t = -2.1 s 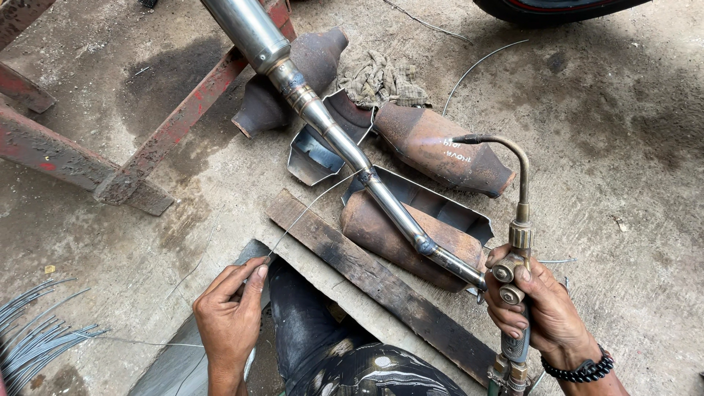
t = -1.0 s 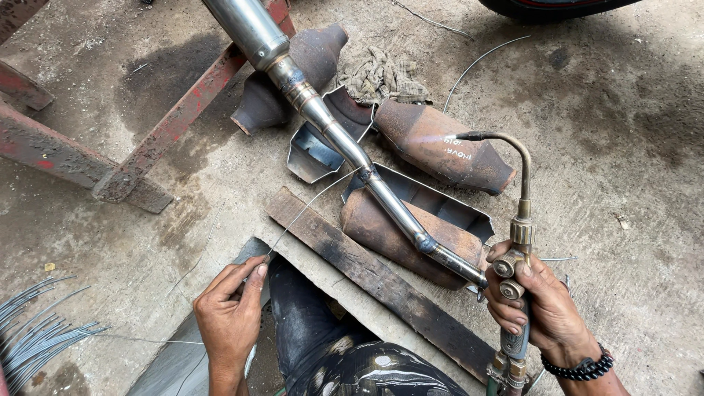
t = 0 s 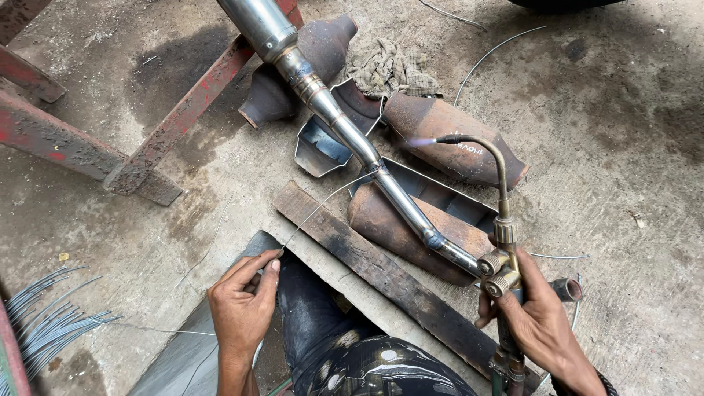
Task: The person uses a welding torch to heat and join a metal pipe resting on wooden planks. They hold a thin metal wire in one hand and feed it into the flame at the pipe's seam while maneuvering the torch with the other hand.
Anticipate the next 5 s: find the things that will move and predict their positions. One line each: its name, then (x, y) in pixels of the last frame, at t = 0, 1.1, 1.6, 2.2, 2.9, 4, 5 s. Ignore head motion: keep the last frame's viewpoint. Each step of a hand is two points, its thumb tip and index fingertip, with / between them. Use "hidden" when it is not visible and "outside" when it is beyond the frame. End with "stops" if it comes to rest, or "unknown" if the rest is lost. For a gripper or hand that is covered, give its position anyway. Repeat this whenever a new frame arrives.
brass gas welding torch: (505, 267) (464, 237) (459, 238) stops
thin metal filler wire: (287, 242) (292, 233) stops
left hand: (274, 263)/(281, 253) (280, 250)/(284, 241) (280, 247)/(282, 239) (280, 245)/(283, 238) stops
right hand: (494, 279)/(489, 240) (474, 244)/(467, 267) (469, 246)/(458, 267) stops

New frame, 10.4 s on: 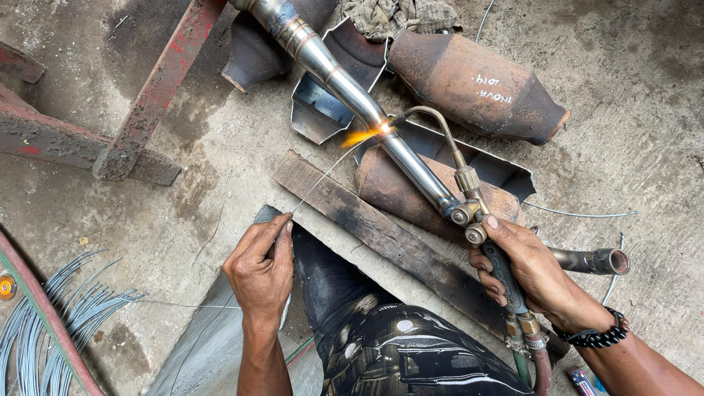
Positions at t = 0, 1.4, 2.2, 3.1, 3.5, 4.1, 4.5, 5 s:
brass gas welding torch: (474, 211) (471, 213) (466, 215) (464, 216) (463, 218) (461, 219) stops
right hand: (485, 221)/(473, 245) (484, 221)/(468, 249) (479, 224)/(465, 254) (477, 227)/(463, 254) (473, 229)/(458, 242) (471, 230)/(459, 248) (470, 231)/(457, 246) (466, 232)/(453, 247)

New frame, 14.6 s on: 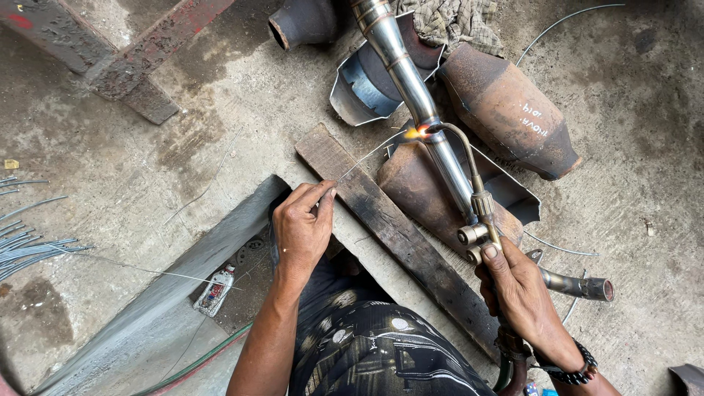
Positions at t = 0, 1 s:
brass gas welding torch: (483, 232) (542, 223)
thin metal filler wire: (340, 178) (282, 177)
left hand: (330, 190)/(336, 183) (260, 203)/(272, 186)
right hand: (487, 247)/(481, 265) (531, 259)/(529, 236)

